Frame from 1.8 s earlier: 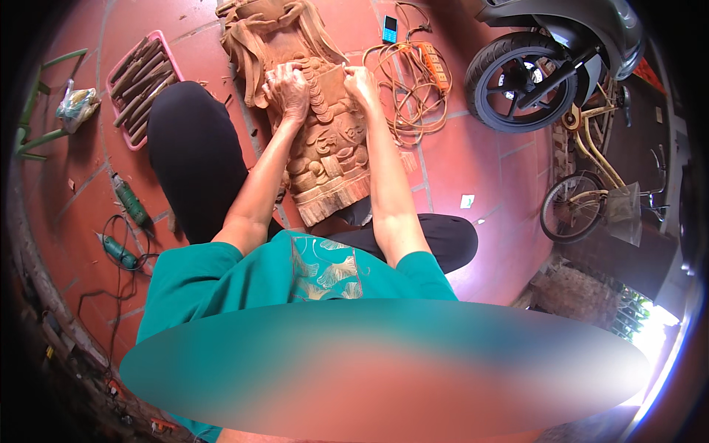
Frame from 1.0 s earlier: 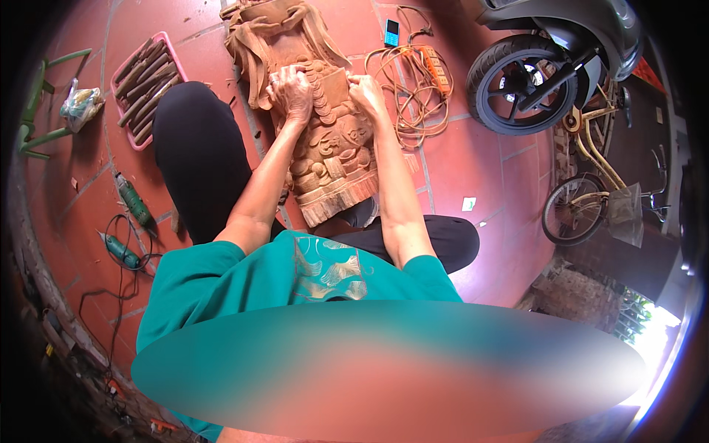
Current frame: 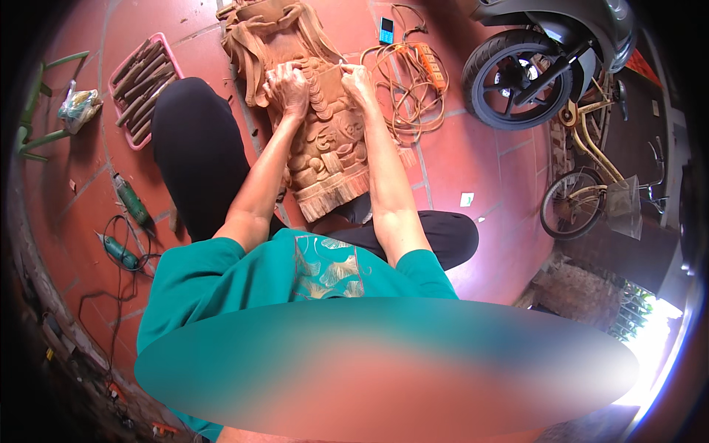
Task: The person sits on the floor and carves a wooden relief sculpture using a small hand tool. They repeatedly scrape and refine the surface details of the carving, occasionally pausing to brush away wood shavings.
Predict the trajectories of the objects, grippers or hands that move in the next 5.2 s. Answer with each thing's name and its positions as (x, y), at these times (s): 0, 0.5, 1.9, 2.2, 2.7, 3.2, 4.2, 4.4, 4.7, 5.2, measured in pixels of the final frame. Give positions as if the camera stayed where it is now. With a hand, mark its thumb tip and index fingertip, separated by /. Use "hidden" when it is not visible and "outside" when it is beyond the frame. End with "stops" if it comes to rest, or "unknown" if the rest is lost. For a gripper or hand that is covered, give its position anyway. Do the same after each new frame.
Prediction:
small carving chisel: (341, 68) (336, 66) (332, 83) (335, 69) (331, 71) (326, 79) (324, 92) (321, 84) stops
right hand: (347, 75)/(341, 70) (341, 76)/(337, 67) (337, 94)/(330, 80) (340, 81)/(337, 72) (335, 86)/(332, 74) (330, 90)/(327, 75) (332, 101)/(324, 91) (327, 94)/(321, 80) stops

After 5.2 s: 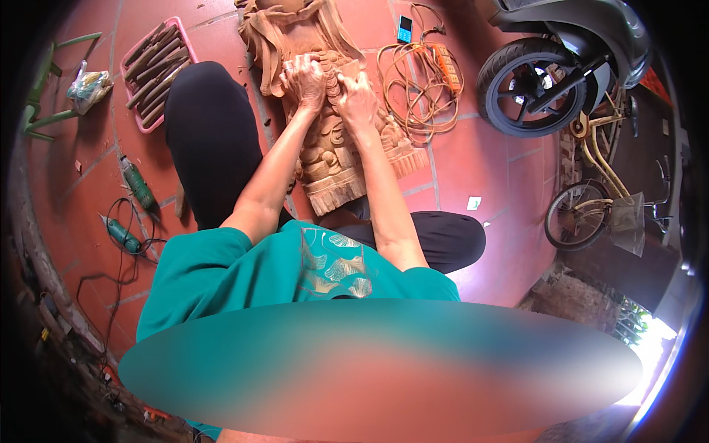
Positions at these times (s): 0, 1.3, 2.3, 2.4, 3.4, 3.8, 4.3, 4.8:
small carving chisel: (340, 78) (348, 86) (354, 77) (351, 81) (345, 85) (346, 89) stops
right hand: (345, 90)/(340, 78) (353, 94)/(349, 83) (361, 84)/(354, 74) (360, 86)/(352, 75) (351, 92)/(343, 86) (356, 98)/(347, 88) (354, 96)/(346, 87) (359, 99)/(348, 91)

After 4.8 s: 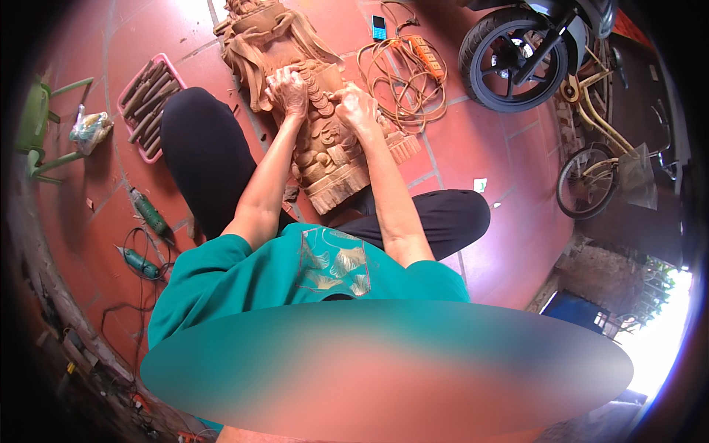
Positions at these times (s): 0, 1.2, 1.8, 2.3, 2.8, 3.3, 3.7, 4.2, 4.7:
small carving chisel: (332, 96) (328, 73) (302, 75) (312, 90) (309, 80) (316, 75) (323, 80) (337, 78) (336, 76)
left hand: (294, 72)/(295, 68) (315, 84)/(321, 71) (301, 79)/(301, 70) (313, 89)/(317, 84) (312, 80)/(313, 76) (317, 75)/(315, 72) (323, 80)/(322, 78) (331, 77)/(326, 77) (330, 77)/(327, 76)
right hand: (343, 101)/(332, 96) (337, 81)/(341, 70) (360, 86)/(362, 80) (354, 91)/(354, 87) (350, 92)/(351, 87) (353, 92)/(353, 86) (357, 91)/(357, 86) (366, 92)/(367, 85) (394, 89)/(395, 82)

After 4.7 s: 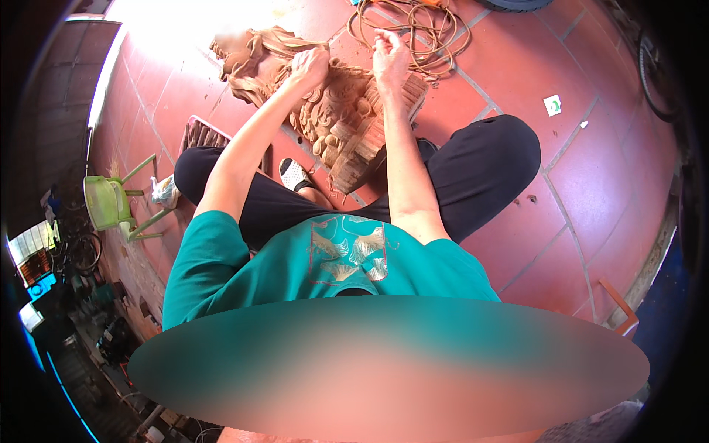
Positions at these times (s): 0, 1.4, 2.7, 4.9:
small carving chisel: (328, 59) (332, 54) (303, 57) hidden
left hand: (321, 63)/(321, 63) (326, 53)/(329, 54) (307, 54)/(308, 57) (76, 231)/(68, 234)
right hand: (378, 40)/(375, 34) (409, 46)/(409, 43) (357, 57)/(357, 60) (406, 47)/(398, 44)

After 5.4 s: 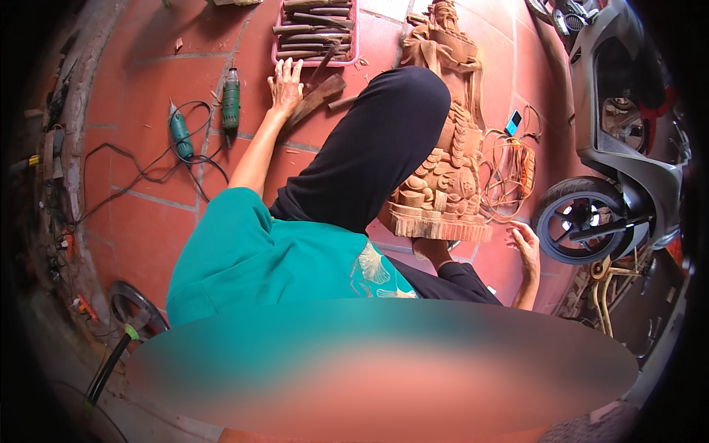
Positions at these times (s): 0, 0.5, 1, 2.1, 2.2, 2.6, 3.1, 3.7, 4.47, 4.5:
dark flat carving chisel: hidden (303, 45) (306, 40) (453, 127) (452, 135) (451, 138) (442, 139) (436, 135) stops
left hand: (299, 83)/(300, 61) (310, 49)/(312, 42) (317, 44)/(316, 36) (449, 130)/(459, 128) (450, 137)/(459, 135) (448, 140)/(458, 138) (439, 141)/(443, 136) (447, 136)/(440, 141) (439, 140)/(448, 135) (438, 140)/(448, 135)
right hand: (514, 230)/(511, 222) (515, 228)/(511, 221) (512, 227)/(507, 221) (474, 185)/(481, 169) (467, 188)/(474, 169) (461, 190)/(472, 171) stops

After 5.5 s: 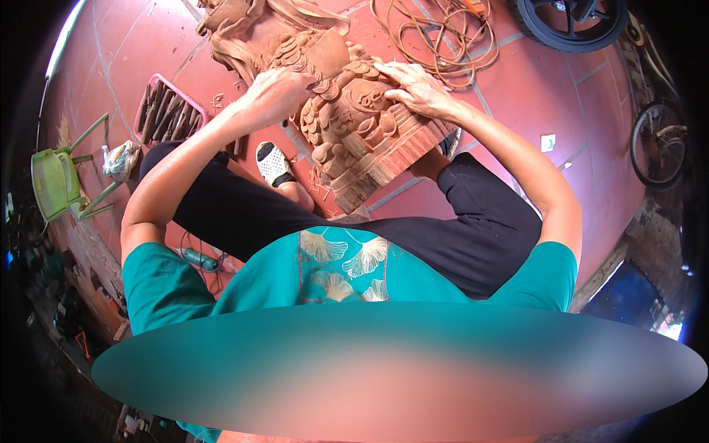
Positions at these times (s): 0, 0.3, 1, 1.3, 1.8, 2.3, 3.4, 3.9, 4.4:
left hand: (301, 95)/(312, 78) (304, 93)/(311, 80) (299, 94)/(315, 77) (304, 93)/(313, 80) (304, 91)/(313, 78) (305, 92)/(313, 79) (311, 101)/(319, 89) (303, 104)/(318, 85) (317, 100)/(326, 90)
right hand: (387, 94)/(377, 64) (388, 93)/(378, 64) (387, 93)/(377, 65) (388, 92)/(377, 62) (386, 91)/(376, 63) (387, 91)/(376, 63) (386, 92)/(376, 64) (408, 97)/(406, 78) (408, 95)/(405, 77)

